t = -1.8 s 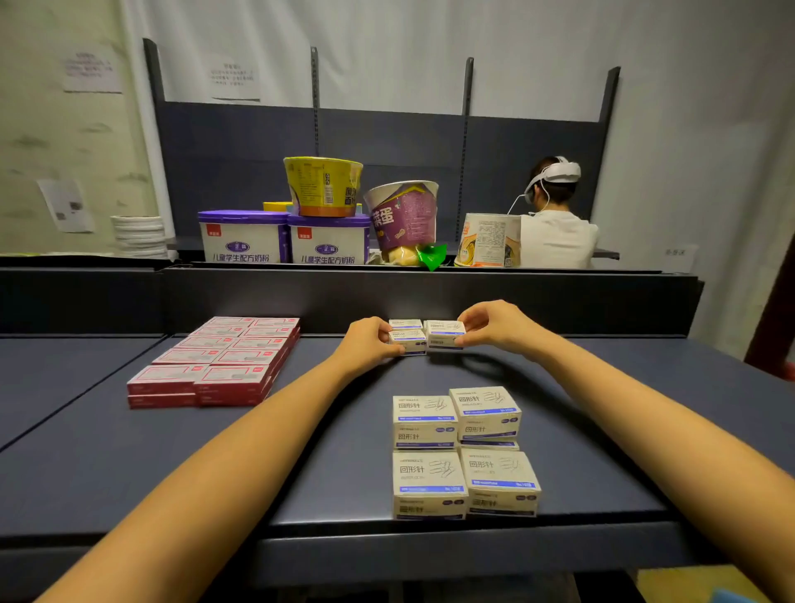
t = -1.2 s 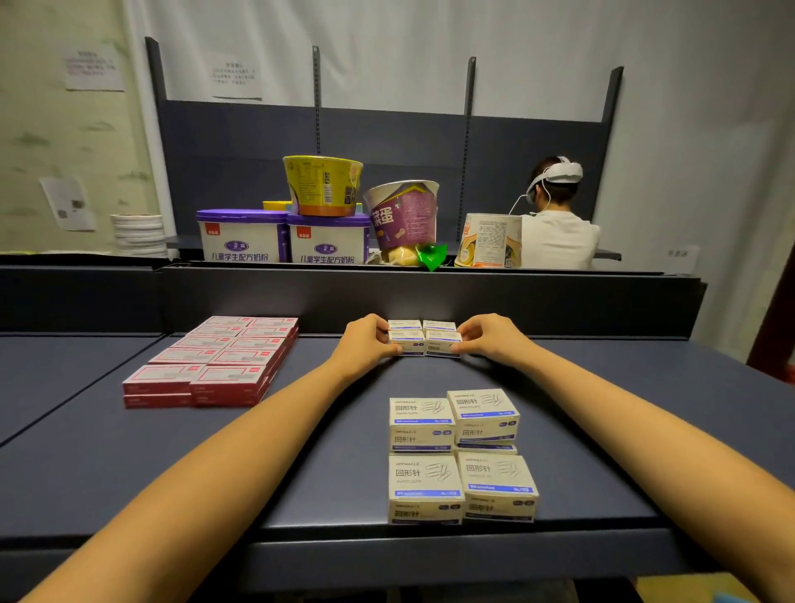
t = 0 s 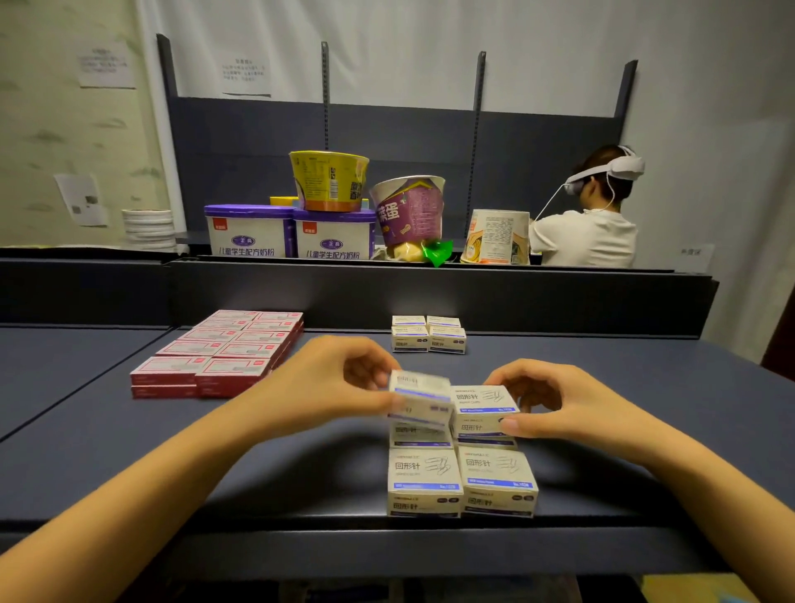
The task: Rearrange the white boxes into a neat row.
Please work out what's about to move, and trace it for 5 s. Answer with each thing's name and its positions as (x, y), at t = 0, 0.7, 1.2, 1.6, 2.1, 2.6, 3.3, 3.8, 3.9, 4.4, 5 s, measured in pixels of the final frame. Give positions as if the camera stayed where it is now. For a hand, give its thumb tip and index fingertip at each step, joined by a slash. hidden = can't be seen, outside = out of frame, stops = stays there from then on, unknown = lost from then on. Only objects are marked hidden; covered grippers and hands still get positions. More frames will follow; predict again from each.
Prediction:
white paper clip box: (420, 398) (416, 349) stops
white paper clip box: (484, 409) (485, 336) (455, 352) (454, 349) stops
white paper clip box: (425, 480) (425, 480) (425, 480) (425, 480) (425, 480) (427, 479) (424, 348) (421, 362) stops
white paper clip box: (497, 480) (497, 480) (497, 480) (497, 480) (497, 480) (499, 479) (514, 479) (482, 354) (470, 362) (462, 364) (463, 362)
left hand: (402, 399)/(404, 377) (410, 353)/(404, 345) (408, 350)/(410, 339) (407, 349)/(399, 338) (411, 404)/(406, 392) (405, 502)/(404, 445) (413, 358)/(405, 339) (412, 371)/(403, 351) (411, 370)/(404, 352) (410, 369)/(397, 349) (414, 453)/(410, 413)
right hand: (496, 421)/(481, 388) (498, 347)/(491, 323) (459, 357)/(464, 340) (458, 355)/(468, 335) (510, 429)/(501, 402) (510, 510)/(505, 449) (545, 517)/(514, 449) (491, 367)/(490, 338) (477, 372)/(478, 346) (465, 372)/(474, 352) (506, 436)/(487, 405)

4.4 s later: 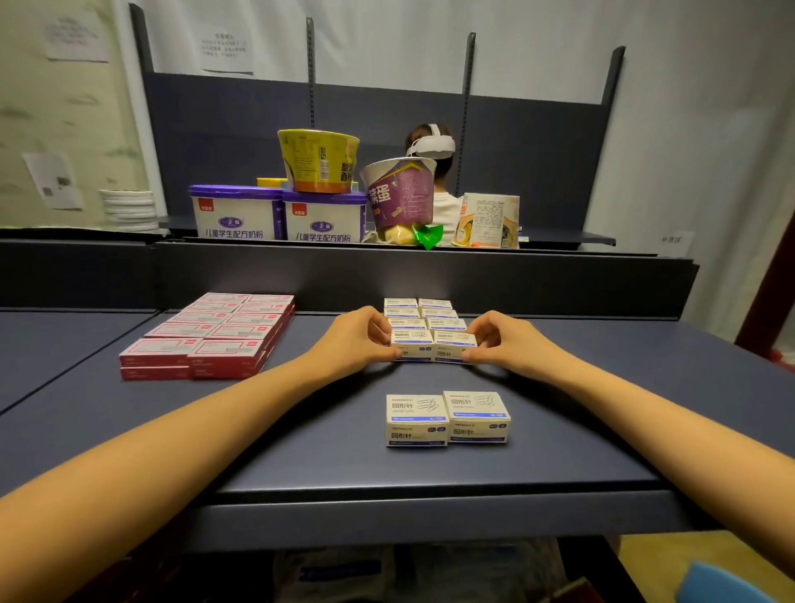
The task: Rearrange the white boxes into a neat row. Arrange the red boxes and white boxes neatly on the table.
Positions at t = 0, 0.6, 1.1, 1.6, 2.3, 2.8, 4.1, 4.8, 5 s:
white paper clip box: (417, 419) (417, 419) (419, 360) stops
white paper clip box: (477, 416) (475, 417) (483, 416) (487, 401) (467, 365) stops
left hand: (403, 349)/(391, 330) (412, 426)/(406, 390) (409, 379)/(405, 349) (409, 372)/(403, 347) (412, 366)/(399, 343) (412, 369)/(401, 345) (157, 378)/(182, 319) (171, 322)/(187, 309) (191, 284)/(216, 315)
right hand: (457, 352)/(466, 332) (499, 409)/(480, 381) (497, 428)/(485, 394) (505, 416)/(492, 378) (476, 376)/(467, 348) (471, 375)/(475, 340) (200, 376)/(208, 321) (258, 304)/(291, 298) (245, 274)/(278, 301)

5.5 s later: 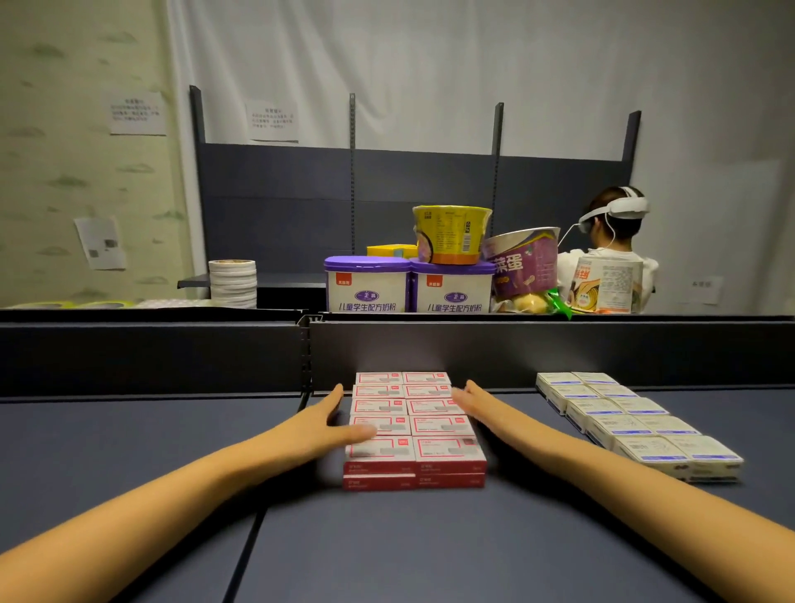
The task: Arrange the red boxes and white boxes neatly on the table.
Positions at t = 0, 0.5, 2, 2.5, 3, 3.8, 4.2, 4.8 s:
left hand: (382, 429)/(344, 383) (375, 481)/(368, 399) (596, 452)/(534, 370) (621, 403)/(553, 384) (639, 443)/(552, 401) (662, 482)/(567, 409) (675, 475)/(623, 417) (684, 481)/(614, 419)
right hand: (443, 389)/(464, 375) (454, 478)/(451, 406) (662, 420)/(645, 353) (625, 396)/(601, 388) (688, 432)/(643, 396) (707, 486)/(662, 405) (698, 473)/(648, 423) (701, 471)/(649, 415)

